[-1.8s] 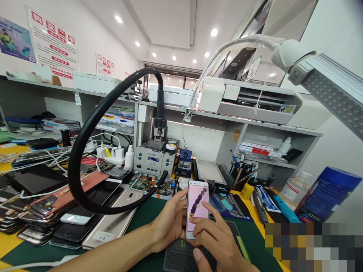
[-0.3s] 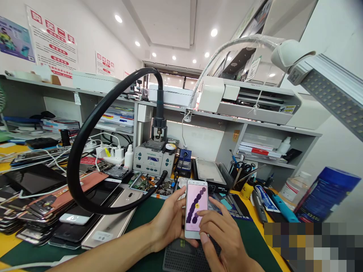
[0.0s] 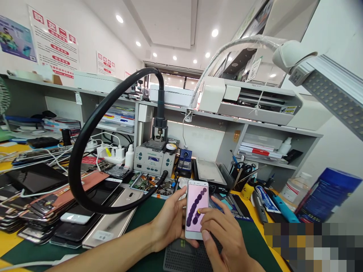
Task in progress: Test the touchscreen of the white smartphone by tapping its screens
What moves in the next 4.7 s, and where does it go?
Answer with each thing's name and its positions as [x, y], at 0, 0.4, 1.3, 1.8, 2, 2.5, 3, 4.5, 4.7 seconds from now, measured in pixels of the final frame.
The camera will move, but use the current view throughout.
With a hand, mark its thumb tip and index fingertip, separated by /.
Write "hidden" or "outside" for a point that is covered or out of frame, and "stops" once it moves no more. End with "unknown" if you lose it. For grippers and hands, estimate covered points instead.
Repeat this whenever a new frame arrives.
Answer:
left hand: [186, 187]/[203, 202] [186, 187]/[204, 202] [186, 187]/[204, 202] [186, 187]/[204, 203] [186, 187]/[204, 202] [189, 190]/[208, 208] [188, 191]/[206, 210] [184, 185]/[204, 200] [183, 184]/[203, 197]
right hand: [209, 232]/[201, 235] [209, 229]/[204, 232] [211, 227]/[206, 228] [213, 224]/[207, 226] [214, 225]/[209, 227] [208, 229]/[203, 231] [205, 236]/[201, 234] [214, 234]/[209, 241] [214, 229]/[210, 232]

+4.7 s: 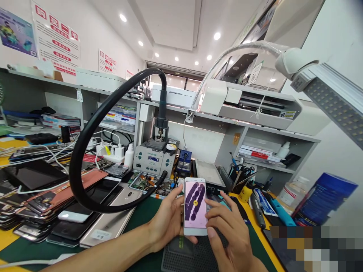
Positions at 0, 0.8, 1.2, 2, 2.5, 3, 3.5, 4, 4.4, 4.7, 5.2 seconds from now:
white smartphone: [195, 206] [194, 203] [193, 201] [192, 198] [201, 212] [202, 214] [197, 206] [196, 204] [195, 204] [194, 204] [194, 201]
left hand: [183, 184]/[202, 198] [181, 182]/[201, 195] [181, 181]/[199, 193] [180, 180]/[198, 190] [187, 190]/[209, 205] [189, 191]/[211, 207] [183, 184]/[205, 197] [184, 184]/[205, 194] [184, 184]/[205, 194] [183, 184]/[203, 194] [182, 181]/[203, 193]
right hand: [214, 230]/[209, 233] [209, 232]/[205, 238] [209, 235]/[205, 244] [208, 239]/[205, 248] [204, 240]/[198, 232] [200, 240]/[195, 228] [218, 231]/[211, 236] [213, 234]/[207, 239] [214, 232]/[207, 237] [215, 231]/[208, 237] [213, 234]/[205, 233]

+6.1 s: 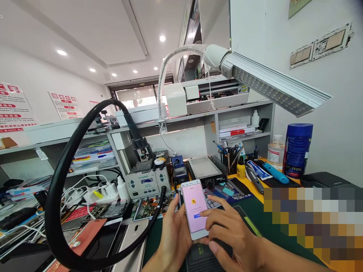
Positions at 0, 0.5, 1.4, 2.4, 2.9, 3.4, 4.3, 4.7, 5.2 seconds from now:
white smartphone: [196, 209] [201, 212] [205, 216] [203, 215] [201, 213] [199, 212] [199, 213] [199, 214] [195, 208]
left hand: [181, 194]/[201, 195] [186, 197]/[204, 196] [190, 200]/[205, 196] [189, 200]/[204, 195] [186, 197]/[203, 195] [185, 197]/[201, 195] [184, 198]/[202, 196] [184, 199]/[201, 195] [179, 194]/[197, 191]
right hand: [217, 245]/[212, 247] [219, 241]/[214, 237] [214, 246]/[206, 238] [215, 238]/[210, 233] [217, 226]/[214, 224] [215, 235]/[211, 233] [207, 256]/[200, 250] [209, 249]/[200, 243] [216, 237]/[212, 238]

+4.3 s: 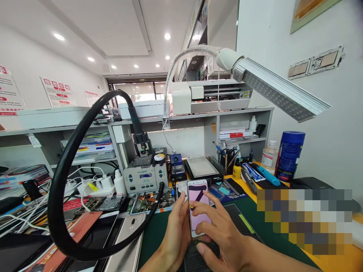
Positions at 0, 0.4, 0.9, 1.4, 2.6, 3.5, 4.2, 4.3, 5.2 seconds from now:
white smartphone: [199, 208] [200, 208] [195, 203] [193, 202] [195, 203] [192, 201] [188, 198] [188, 198] [191, 200]
left hand: [186, 193]/[201, 193] [186, 193]/[201, 191] [181, 189]/[197, 188] [178, 188]/[195, 188] [182, 189]/[198, 189] [178, 186]/[194, 188] [175, 185]/[191, 187] [175, 185]/[191, 187] [176, 187]/[194, 188]
right hand: [207, 247]/[201, 242] [209, 241]/[201, 235] [216, 230]/[212, 230] [208, 256]/[208, 255] [215, 228]/[212, 226] [216, 234]/[215, 235] [213, 237]/[214, 240] [213, 239]/[214, 241] [200, 268]/[204, 260]

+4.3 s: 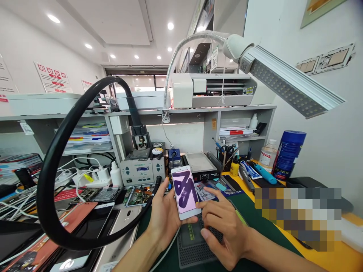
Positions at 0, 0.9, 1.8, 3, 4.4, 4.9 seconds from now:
white smartphone: [185, 192] [188, 194] [196, 203] [196, 202] [191, 196] [193, 197]
left hand: [172, 179]/[189, 182] [173, 180]/[191, 183] [181, 185]/[201, 191] [180, 184]/[203, 191] [174, 180]/[198, 185] [175, 182]/[197, 185]
right hand: [209, 233]/[209, 235] [195, 260]/[198, 253] [207, 224]/[203, 220] [210, 222]/[209, 221] [217, 223]/[213, 224] [218, 232]/[215, 236]

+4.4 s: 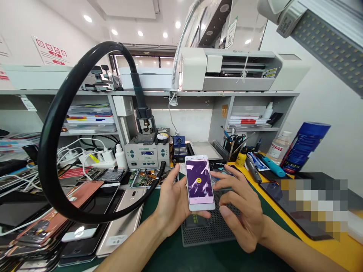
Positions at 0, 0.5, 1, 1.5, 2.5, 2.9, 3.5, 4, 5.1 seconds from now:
left hand: [181, 165]/[207, 171] [183, 167]/[206, 172] [181, 165]/[204, 169] [182, 166]/[200, 172] [184, 168]/[198, 174] [183, 168]/[199, 173] [181, 166]/[201, 173] [180, 165]/[203, 171] [179, 164]/[205, 169]
right hand: [226, 210]/[222, 211] [228, 219]/[224, 223] [223, 223]/[223, 228] [220, 196]/[217, 199] [214, 192]/[203, 179] [212, 196]/[200, 184] [215, 194]/[204, 182] [227, 201]/[216, 189] [209, 240]/[202, 236]

